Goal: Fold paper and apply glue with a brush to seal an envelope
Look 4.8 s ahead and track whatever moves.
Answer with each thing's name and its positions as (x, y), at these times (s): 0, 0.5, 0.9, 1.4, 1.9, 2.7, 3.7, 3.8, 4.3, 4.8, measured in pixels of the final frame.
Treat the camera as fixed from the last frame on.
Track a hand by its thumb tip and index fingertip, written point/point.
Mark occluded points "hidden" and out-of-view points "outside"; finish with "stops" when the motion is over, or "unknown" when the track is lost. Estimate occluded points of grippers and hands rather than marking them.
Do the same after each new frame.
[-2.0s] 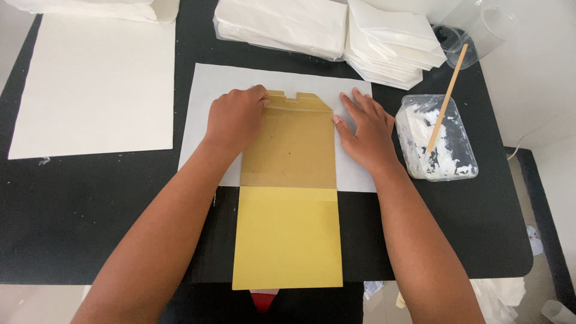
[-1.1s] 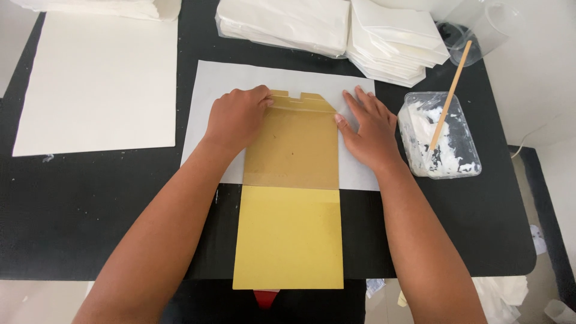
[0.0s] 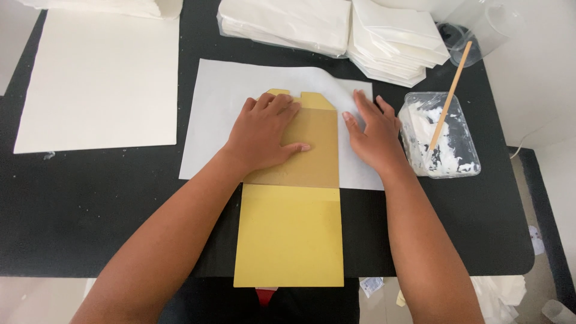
white paper sheet with folds: (281, 123) (277, 121) (259, 123) stops
left hand: (311, 147)/(296, 108) (307, 147)/(294, 109) (304, 146)/(294, 107) (301, 143)/(293, 109) (292, 115)/(292, 92) (297, 140)/(295, 109) (340, 117)/(337, 92) (339, 104)/(337, 81) (316, 176)/(335, 155) (334, 99)/(335, 75)
right hand: (346, 112)/(356, 94) (365, 127)/(390, 91) (323, 130)/(324, 85) (301, 135)/(300, 90) (299, 140)/(294, 114) (310, 215)/(333, 178) (313, 215)/(330, 179) stops

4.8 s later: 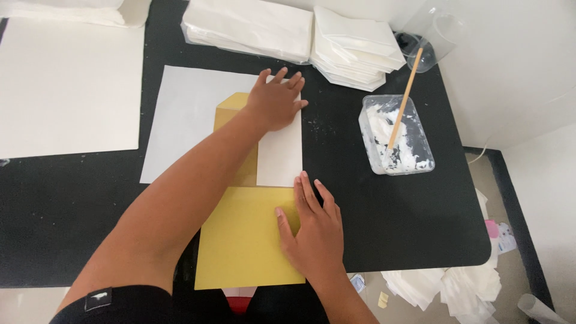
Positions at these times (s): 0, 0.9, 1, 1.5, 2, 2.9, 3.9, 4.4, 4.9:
white paper sheet with folds: (227, 126) (224, 127) (222, 126) (229, 127) (233, 130) (235, 127) (233, 126) (233, 126) (238, 124)
left hand: (301, 103)/(302, 80) (262, 173)/(265, 162) (260, 171)/(264, 159) (208, 128)/(173, 96) (203, 127)/(190, 97) (203, 82)/(192, 68) (173, 117)/(165, 116) (170, 113)/(154, 93) (185, 93)/(180, 97)
right hand: (281, 212)/(298, 178) (276, 146)/(285, 132) (263, 124)/(261, 97) (258, 122)/(257, 98) (257, 122)/(258, 100) (262, 123)/(262, 101) stops

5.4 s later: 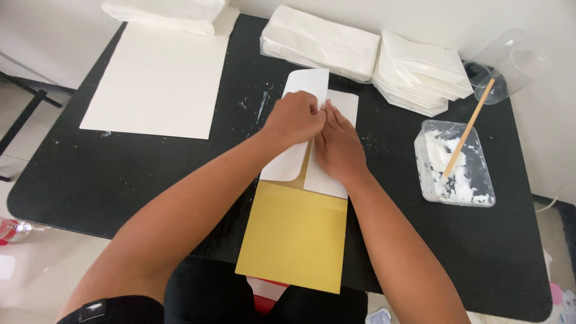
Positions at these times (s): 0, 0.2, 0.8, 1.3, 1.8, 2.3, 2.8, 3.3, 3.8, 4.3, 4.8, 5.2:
white paper sheet with folds: (311, 135) (311, 136) (312, 136) (312, 137) (312, 135) (307, 133) (308, 134) (308, 133) (304, 133) (309, 134) (345, 154) (359, 154)
yellow cardboard template: (302, 192) (302, 192) (302, 192) (302, 192) (302, 192) (302, 192) (302, 192) (302, 192) (302, 192) (302, 192) (338, 212) (352, 212)
left hand: (318, 115)/(313, 122) (316, 124)/(315, 131) (306, 163)/(314, 137) (315, 161)/(315, 130) (312, 162)/(313, 130) (305, 158)/(300, 130) (306, 156)/(302, 135) (309, 162)/(303, 143) (304, 156)/(304, 139) (308, 165)/(314, 132) (320, 181)/(337, 154) (336, 180)/(351, 158)
right hand: (316, 132)/(318, 110) (318, 134)/(320, 110) (332, 131)/(331, 100) (328, 129)/(329, 98) (320, 120)/(323, 96) (261, 129)/(269, 114) (262, 98)/(276, 86) (251, 113)/(274, 100) (286, 115)/(301, 101) (301, 273)/(288, 250) (367, 302)/(351, 280) (379, 250)/(386, 227)

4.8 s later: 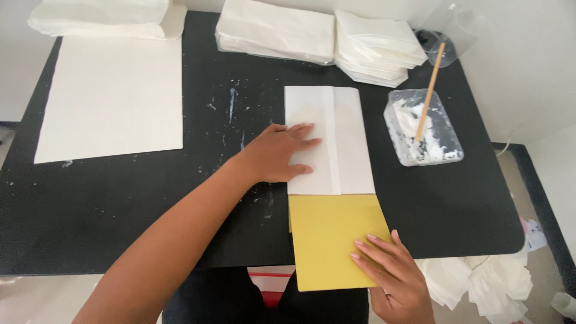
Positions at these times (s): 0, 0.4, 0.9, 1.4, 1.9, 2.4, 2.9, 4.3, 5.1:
white paper sheet with folds: (328, 139) (340, 136) (338, 137) (337, 137) (314, 134) stops
yellow cardboard template: (331, 195) (344, 192) stops
wooden glue brush: (429, 95) (429, 95) (429, 95) (429, 95) (429, 95) (429, 95) (427, 95) (514, 88) (505, 96)
left hand: (309, 168)/(320, 139) (324, 165)/(333, 141) (343, 188)/(339, 128) (314, 147)/(342, 129) (332, 160)/(321, 137) (347, 191)/(341, 164) (345, 190)/(343, 160) (345, 194)/(345, 159) (344, 200)/(344, 161)
right hand: (375, 272)/(358, 256) (378, 223)/(380, 199) (360, 196)/(361, 179) (362, 194)/(362, 178) (371, 196)/(362, 178) (410, 150)/(401, 149) (416, 112)/(425, 123) (506, 88)/(504, 89) (506, 89)/(512, 86)

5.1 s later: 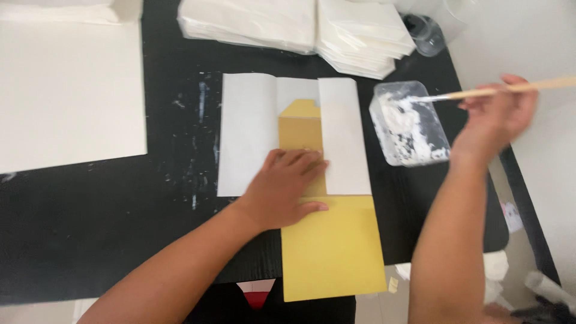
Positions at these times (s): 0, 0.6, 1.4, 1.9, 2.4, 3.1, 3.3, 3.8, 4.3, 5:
wooden glue brush: (495, 91) (358, 91) (294, 124) (294, 128) (281, 123) (292, 111) (290, 105) (289, 98) (291, 91) (293, 121)
left hand: (326, 207)/(326, 164) (332, 213)/(326, 163) (333, 211)/(315, 172) (333, 211)/(316, 168) (335, 211)/(319, 167) (334, 211)/(317, 169) (334, 210)/(316, 170) (332, 211)/(316, 174) (332, 210)/(322, 165) (334, 212)/(316, 175)
right hand: (498, 85)/(504, 81) (348, 91)/(355, 85) (249, 149)/(247, 149) (245, 156)/(242, 157) (243, 158)/(240, 160) (244, 138)/(241, 137) (244, 140)/(242, 135) (243, 129)/(242, 123) (246, 118)/(246, 112) (242, 153)/(241, 150)

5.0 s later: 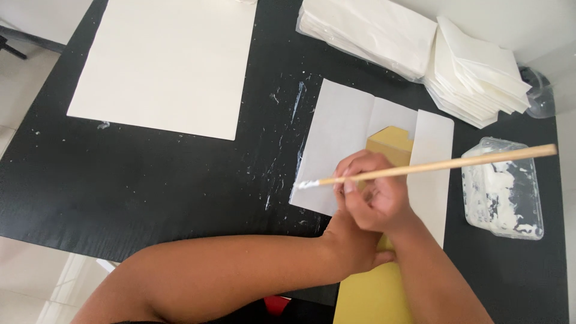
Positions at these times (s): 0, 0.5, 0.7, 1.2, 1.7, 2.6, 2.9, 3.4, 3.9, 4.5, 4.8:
wooden glue brush: (421, 168) (422, 125) (418, 117) (419, 138) (374, 60) (362, 58) (367, 60) (388, 49) (406, 45) (501, 57) outside
left hand: (396, 256)/(381, 209) (401, 258)/(400, 203) (399, 255)/(398, 204) (399, 255)/(395, 205) (401, 259)/(403, 204) (398, 256)/(399, 203) (402, 256)/(398, 203) (399, 255)/(399, 203) (398, 257)/(399, 204) (403, 261)/(406, 204) (404, 261)/(408, 201)
right hand: (345, 180)/(346, 177) (362, 141)/(364, 136) (356, 132)/(359, 126) (358, 133)/(359, 130) (352, 69)/(355, 77) (336, 66)/(348, 83) (342, 67)/(353, 80) (352, 62)/(362, 72) (357, 65)/(364, 72) (486, 63)/(492, 63) outside

